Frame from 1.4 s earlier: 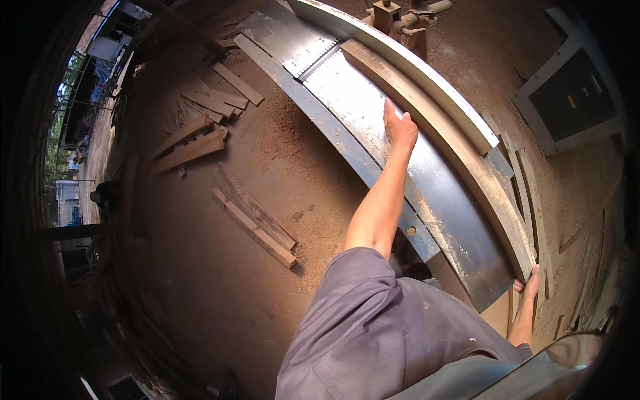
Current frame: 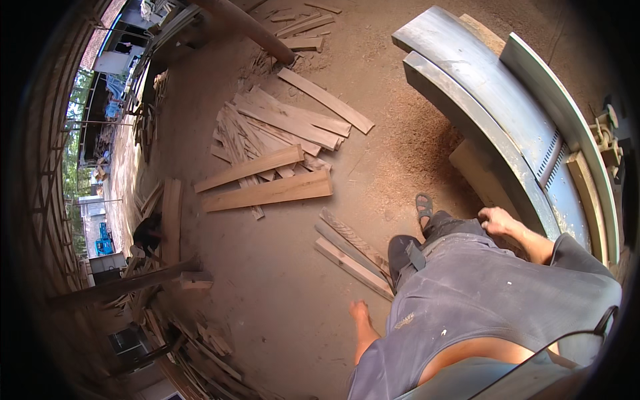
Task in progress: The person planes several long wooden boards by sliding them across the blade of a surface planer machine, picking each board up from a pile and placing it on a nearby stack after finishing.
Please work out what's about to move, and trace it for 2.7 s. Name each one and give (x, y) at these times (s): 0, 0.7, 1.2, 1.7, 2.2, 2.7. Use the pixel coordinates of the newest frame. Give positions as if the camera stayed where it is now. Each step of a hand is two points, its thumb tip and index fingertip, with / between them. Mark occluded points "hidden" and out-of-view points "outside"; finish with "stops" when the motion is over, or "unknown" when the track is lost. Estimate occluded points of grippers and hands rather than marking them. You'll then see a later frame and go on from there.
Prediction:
left hand: (363, 300)/(356, 300) (234, 150)/(232, 150) (299, 52)/(297, 54) outside outside/(466, 5) (430, 20)/(436, 32)
right hand: (485, 228)/(482, 220) (391, 75)/(392, 69) (412, 33)/(417, 30) (375, 40)/(380, 40) (340, 43)/(343, 48) (406, 68)/(410, 76)

